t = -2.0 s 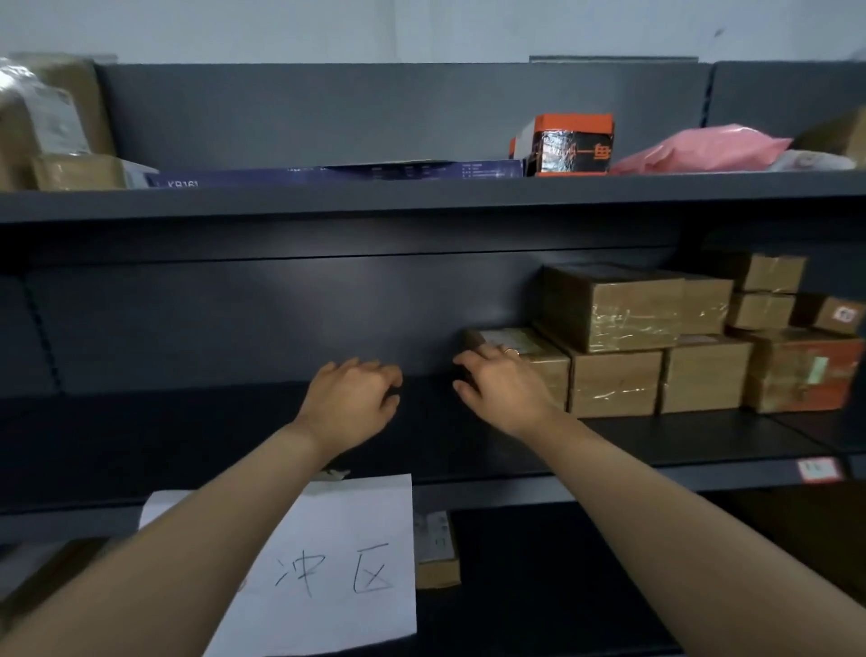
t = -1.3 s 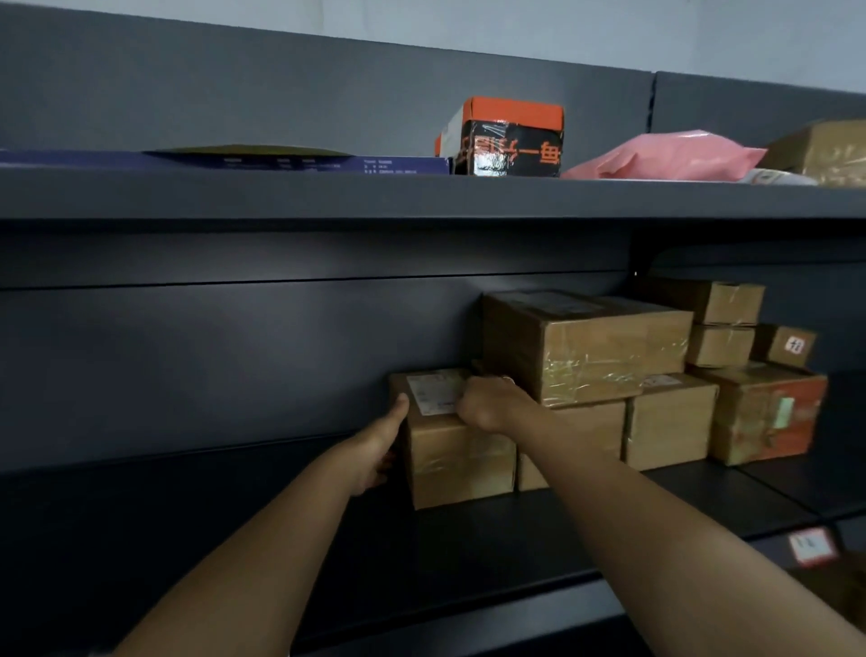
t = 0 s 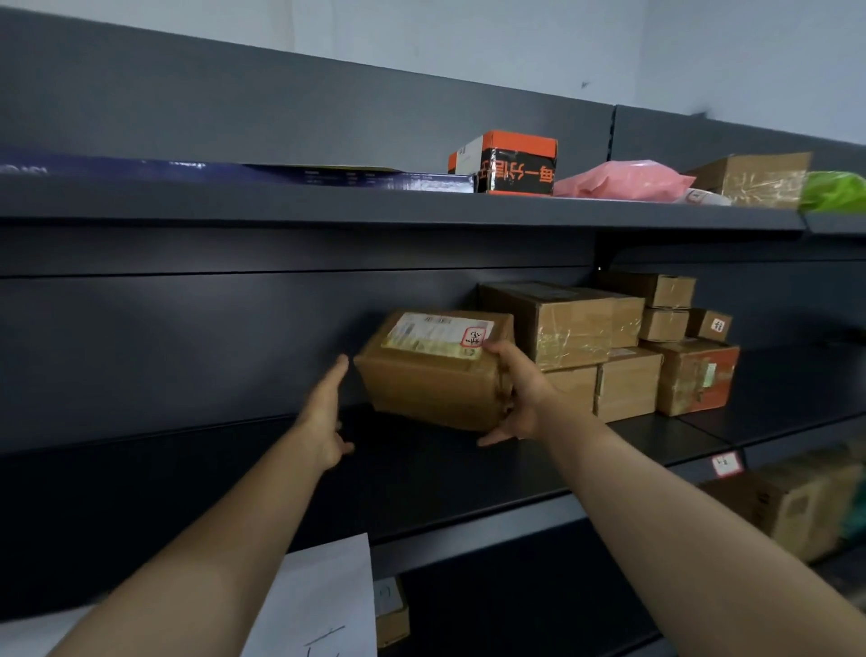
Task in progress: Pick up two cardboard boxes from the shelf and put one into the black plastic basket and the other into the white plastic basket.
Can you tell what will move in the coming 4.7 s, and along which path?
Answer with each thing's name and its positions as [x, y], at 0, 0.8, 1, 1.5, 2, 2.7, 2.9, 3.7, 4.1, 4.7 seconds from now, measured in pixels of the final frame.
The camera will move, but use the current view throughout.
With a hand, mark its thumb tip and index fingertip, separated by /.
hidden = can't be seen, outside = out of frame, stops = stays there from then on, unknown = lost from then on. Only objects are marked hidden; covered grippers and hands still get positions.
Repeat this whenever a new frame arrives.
taped cardboard box with yellowish label: [436, 368] [451, 409] [459, 417] [459, 417] [452, 417] [386, 452] [384, 451] [409, 406] [705, 451] outside
large cardboard box marked 1-6: [544, 322] [544, 322] [549, 325] [552, 307] [547, 315] [506, 402] [508, 412] [551, 399] outside outside
left hand: [352, 354]/[336, 380] [434, 368]/[412, 357] [501, 307]/[481, 304] [521, 301]/[526, 288] [484, 333]/[449, 344] [384, 416]/[357, 389] [370, 416]/[376, 440] [388, 424]/[370, 396] [696, 461]/[663, 427] outside
right hand: [478, 348]/[489, 371] [589, 308]/[620, 294] [601, 286]/[599, 309] [584, 295]/[570, 311] [589, 297]/[571, 305] [551, 388]/[532, 395] [551, 404]/[536, 396] [597, 407]/[565, 399] outside outside

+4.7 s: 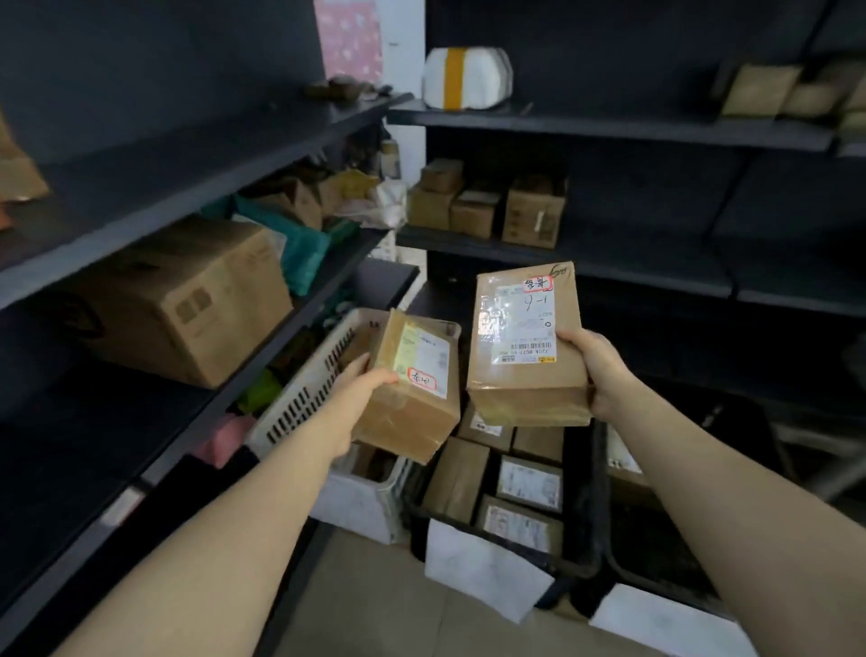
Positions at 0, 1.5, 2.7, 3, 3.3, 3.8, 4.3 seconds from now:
taped cardboard box with yellowish label: [409, 386] [534, 464] stops
large cardboard box marked 1-6: [528, 343] [620, 371] [695, 540] [670, 546] [636, 538] [634, 522] [634, 522]
left hand: [397, 370]/[380, 352] [590, 372]/[588, 396] [681, 495]/[659, 485] [658, 503]/[652, 498] [635, 508]/[635, 508] [631, 445]/[637, 444] [517, 448]/[513, 443]
right hand: [552, 325]/[556, 332] [626, 392]/[665, 396] [703, 537]/[714, 550] [681, 561]/[688, 571] [658, 550]/[651, 546] [658, 465]/[653, 462] [557, 438]/[563, 442]

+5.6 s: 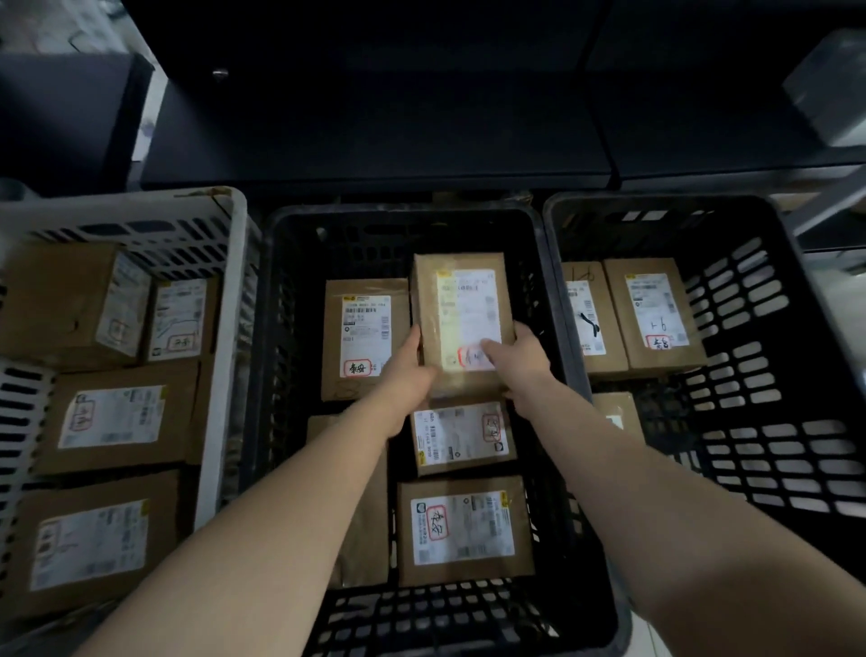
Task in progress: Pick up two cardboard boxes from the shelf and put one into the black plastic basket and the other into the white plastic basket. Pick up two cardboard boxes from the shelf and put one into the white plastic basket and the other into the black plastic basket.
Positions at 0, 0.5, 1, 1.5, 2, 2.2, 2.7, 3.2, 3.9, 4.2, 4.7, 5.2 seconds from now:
taped cardboard box with yellowish label: [463, 322] [457, 308] [458, 301] stops
left hand: [442, 365]/[425, 318] [416, 346]/[409, 309] outside unknown
right hand: [483, 342]/[498, 328] [493, 347]/[494, 314] [118, 507]/[79, 362] unknown

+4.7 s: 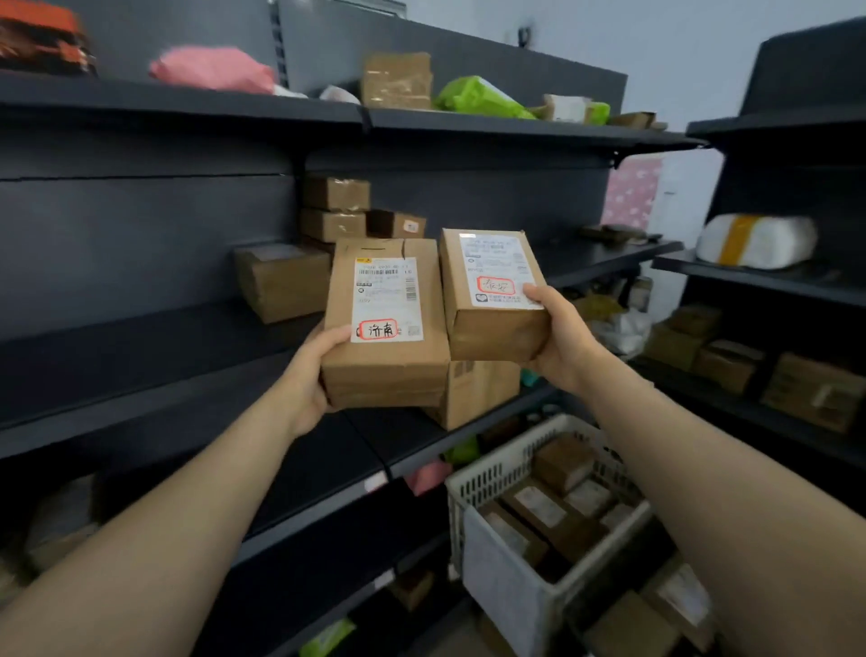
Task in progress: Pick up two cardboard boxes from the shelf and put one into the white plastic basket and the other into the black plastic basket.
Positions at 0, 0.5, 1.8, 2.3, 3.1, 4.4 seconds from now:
medium cardboard box with white label: [386, 322] [658, 466] [589, 470] [603, 502] [612, 450] [602, 468]
smaller cardboard box with white label: [492, 294] [792, 486] [697, 561] [695, 552] [698, 543] [698, 543]
left hand: [352, 327]/[353, 318] [639, 444]/[625, 439] [570, 463]/[571, 470] [587, 489]/[589, 485] [596, 454]/[604, 457] [624, 479]/[617, 492]
right hand: [520, 290]/[507, 291] [821, 470]/[808, 479] [699, 566]/[728, 571] [692, 543]/[717, 544] [660, 477]/[679, 478] [628, 471]/[648, 457]

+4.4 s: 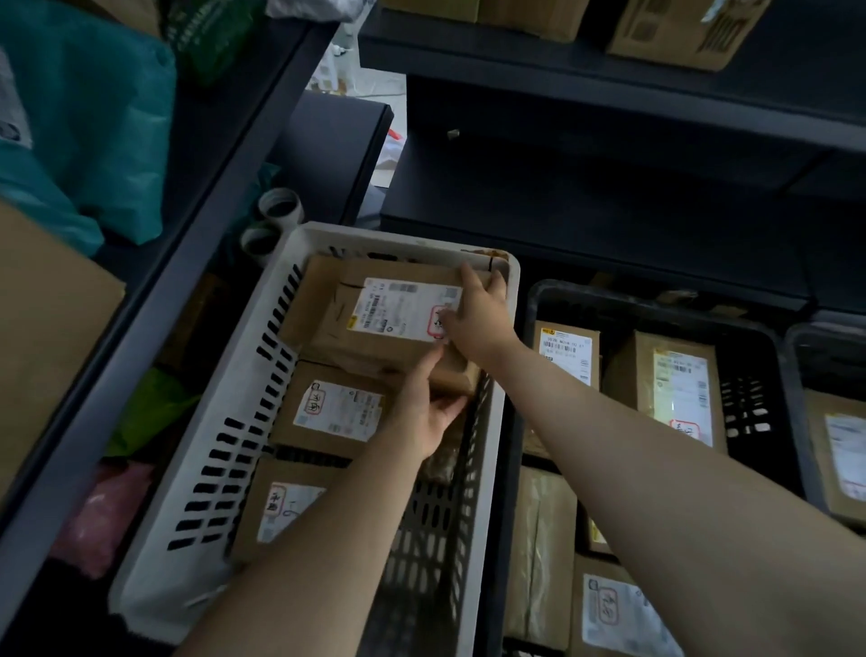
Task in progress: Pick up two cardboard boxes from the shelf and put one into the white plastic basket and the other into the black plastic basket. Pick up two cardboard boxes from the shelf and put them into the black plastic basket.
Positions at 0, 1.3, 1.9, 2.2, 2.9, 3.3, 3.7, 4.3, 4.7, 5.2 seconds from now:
medium cardboard box with white label: [399, 322] [418, 323] stops
left hand: [448, 343]/[439, 351] [325, 426]/[319, 400] unknown
right hand: [445, 313]/[464, 260] [394, 402]/[389, 357] unknown

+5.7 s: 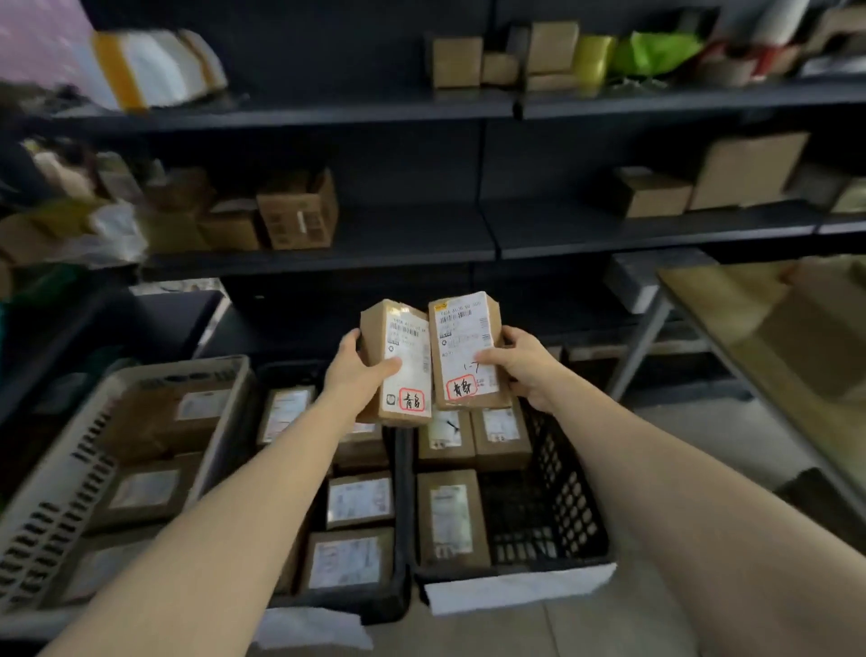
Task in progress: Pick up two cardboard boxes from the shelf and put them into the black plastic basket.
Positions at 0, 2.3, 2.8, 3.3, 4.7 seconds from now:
small flat cardboard box marked 1-7: [467, 351] [542, 517] [531, 520] [520, 523] hidden
small narrow cardboard box with white label: [398, 362] [526, 482] [517, 482] [514, 477] hidden
left hand: [398, 359]/[357, 326] [505, 478]/[518, 469] [488, 490]/[500, 477] [484, 489]/[497, 476] unknown
right hand: [476, 358]/[490, 334] [539, 504]/[566, 500] unknown

